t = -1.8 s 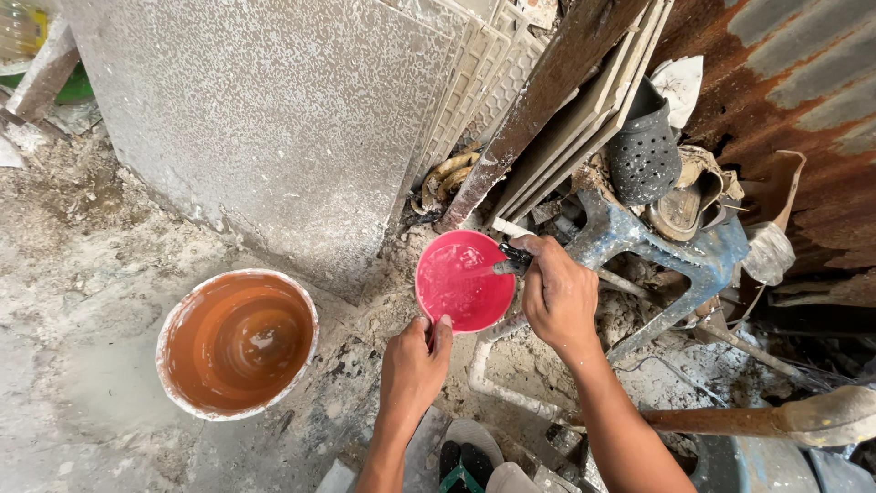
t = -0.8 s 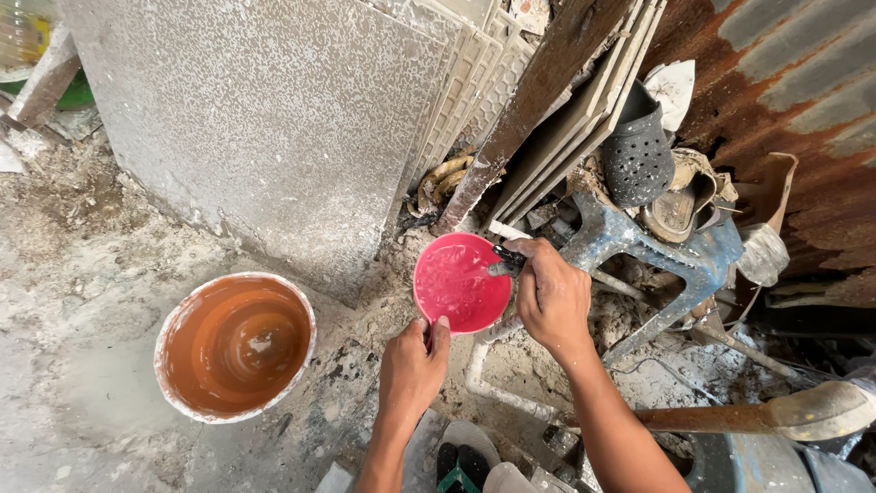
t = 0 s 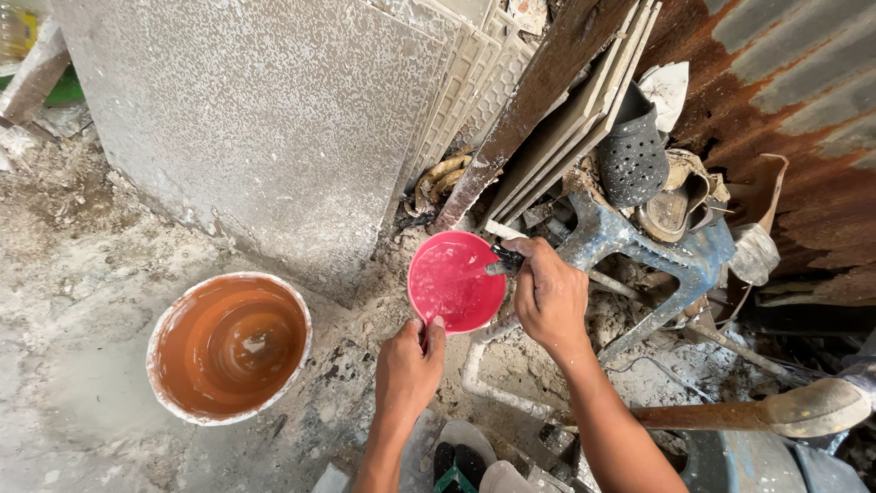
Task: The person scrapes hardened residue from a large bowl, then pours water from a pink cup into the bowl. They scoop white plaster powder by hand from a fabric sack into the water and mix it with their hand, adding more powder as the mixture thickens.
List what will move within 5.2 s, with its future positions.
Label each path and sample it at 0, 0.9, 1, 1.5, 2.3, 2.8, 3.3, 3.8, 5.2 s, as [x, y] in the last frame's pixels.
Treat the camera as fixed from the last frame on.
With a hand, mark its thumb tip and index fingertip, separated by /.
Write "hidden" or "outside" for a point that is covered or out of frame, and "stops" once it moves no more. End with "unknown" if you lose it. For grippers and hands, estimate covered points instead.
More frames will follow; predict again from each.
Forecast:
right hand: [531, 265]/[512, 243] [532, 267]/[512, 244] [532, 267]/[512, 244] [530, 266]/[512, 244] [533, 266]/[513, 244] [535, 266]/[513, 242] [534, 268]/[511, 243] [536, 268]/[512, 245] [539, 269]/[518, 277]

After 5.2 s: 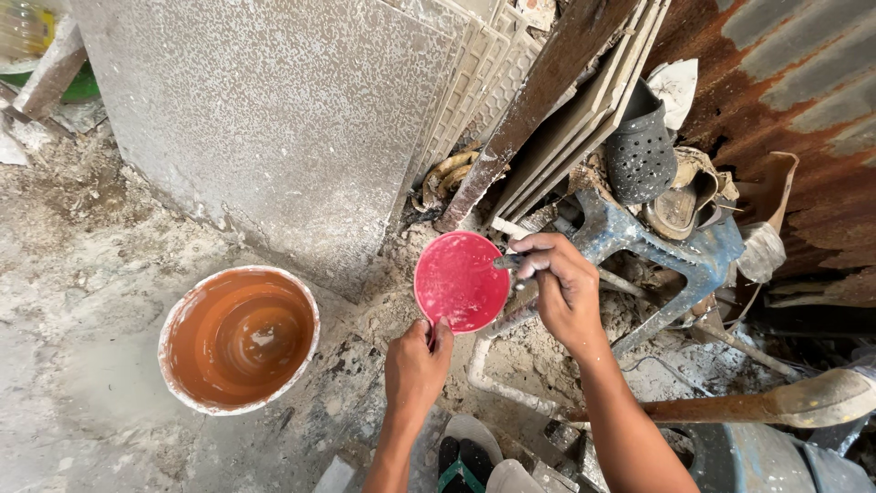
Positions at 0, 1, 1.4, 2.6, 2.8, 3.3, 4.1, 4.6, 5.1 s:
pink plastic dipper cup: [461, 281] [294, 321] [249, 343] [201, 345] [226, 336] outside outside outside outside
large orange bowl with white-crusted rim: [239, 340] [239, 340] [239, 340] [239, 340] [239, 340] [239, 340] [234, 338] [205, 385] hidden
black faucet handle: [523, 259] [539, 266] [539, 266] [539, 266] [539, 266] [539, 266] [539, 266] hidden hidden
left hand: [442, 323]/[440, 339] [276, 373]/[285, 395] [242, 387]/[249, 411] [230, 398]/[218, 399] [240, 405]/[230, 386] [331, 53]/[348, 1] [175, 345]/[139, 357] [74, 457]/[69, 485] unknown
right hand: [546, 263]/[525, 271] [364, 310]/[355, 318] [330, 330]/[330, 318] [337, 321]/[332, 311] [355, 309]/[349, 298] [455, 333]/[437, 314] [285, 309]/[302, 288] [292, 309]/[318, 316] unknown

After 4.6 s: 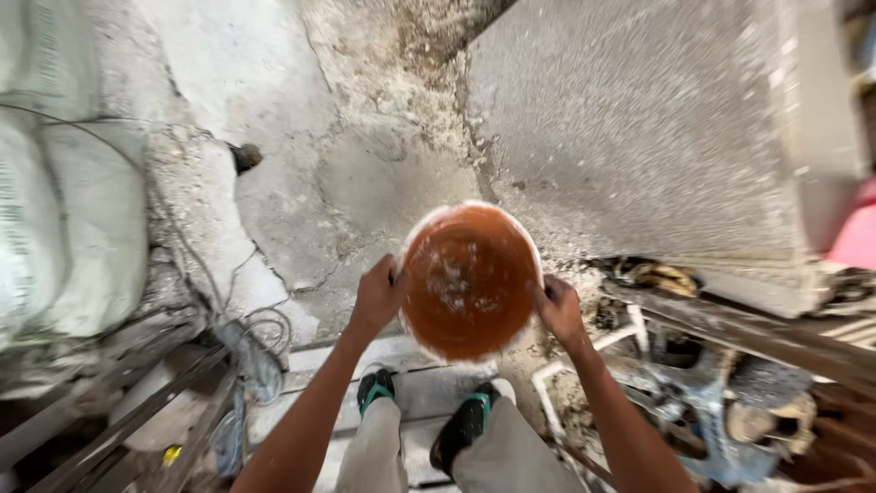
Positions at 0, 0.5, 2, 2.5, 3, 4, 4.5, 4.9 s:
right hand: [529, 282]/[531, 292] outside unknown

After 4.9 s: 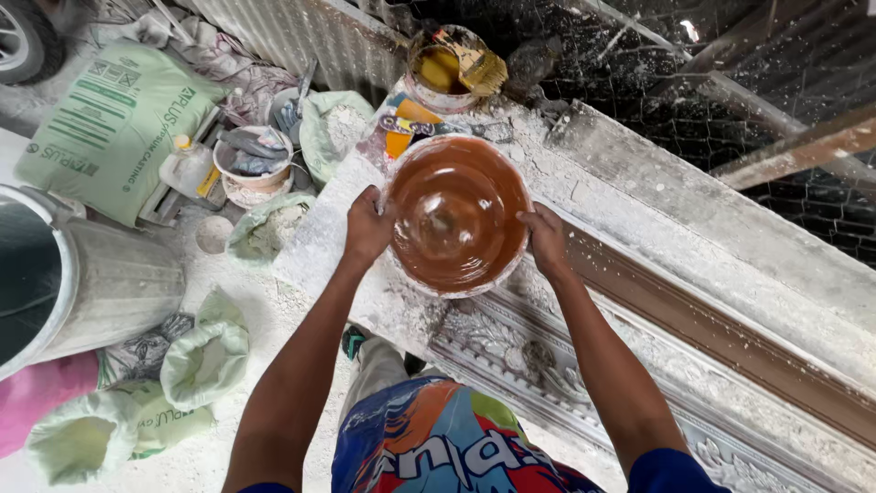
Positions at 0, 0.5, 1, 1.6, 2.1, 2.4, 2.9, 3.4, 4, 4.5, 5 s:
pale green sack of plaster powder: [85, 438] [85, 438] [85, 438] [85, 438] [113, 440] [112, 487] [110, 439] [295, 254] [341, 267] [357, 279] [354, 278]
left hand: [393, 200]/[385, 209] [397, 190]/[386, 195] [159, 363]/[158, 353] outside outside outside outside [60, 242]/[75, 218] [182, 220]/[197, 233] [276, 165]/[289, 168] [256, 101]/[266, 107]
right hand: [520, 211]/[516, 208] [534, 207]/[540, 218] [257, 315]/[255, 305] [29, 453]/[66, 422] [65, 446]/[79, 435] [60, 483]/[96, 453] outside/[187, 430] [318, 311]/[341, 262] [325, 302]/[376, 305] [336, 296]/[347, 286] [361, 362]/[386, 330]

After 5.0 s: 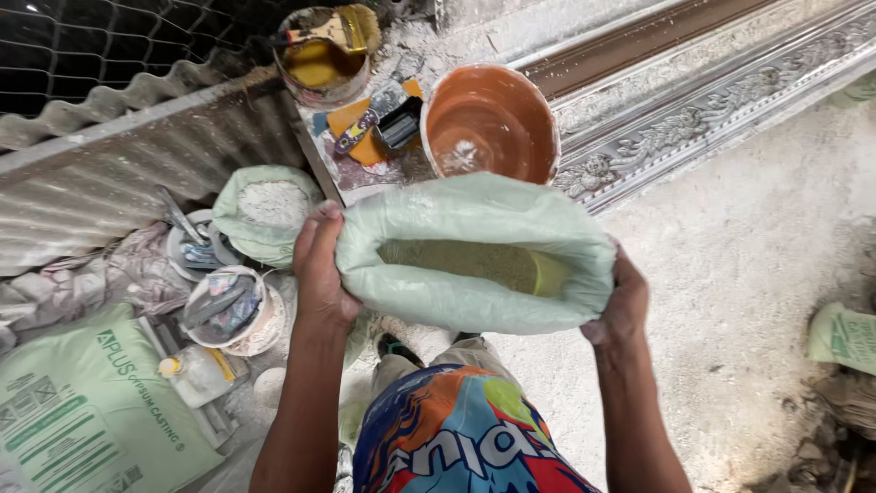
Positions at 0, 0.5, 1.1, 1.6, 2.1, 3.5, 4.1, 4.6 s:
pale green sack of plaster powder: [474, 256] [450, 284] [447, 279] [443, 281] [455, 266] [427, 294] [433, 280] [432, 280]
left hand: [333, 216]/[337, 212] [349, 232]/[353, 226] [385, 266]/[351, 220] [391, 283]/[339, 250] [407, 238]/[366, 220] [455, 353]/[426, 373] [463, 318]/[427, 356] [458, 309]/[419, 349]
right hand: [605, 259]/[584, 231] [501, 222]/[499, 229] [459, 302]/[458, 295] [420, 263]/[414, 244] [427, 315]/[420, 295] [428, 240]/[423, 265] [484, 100]/[459, 126] [470, 102]/[466, 97]

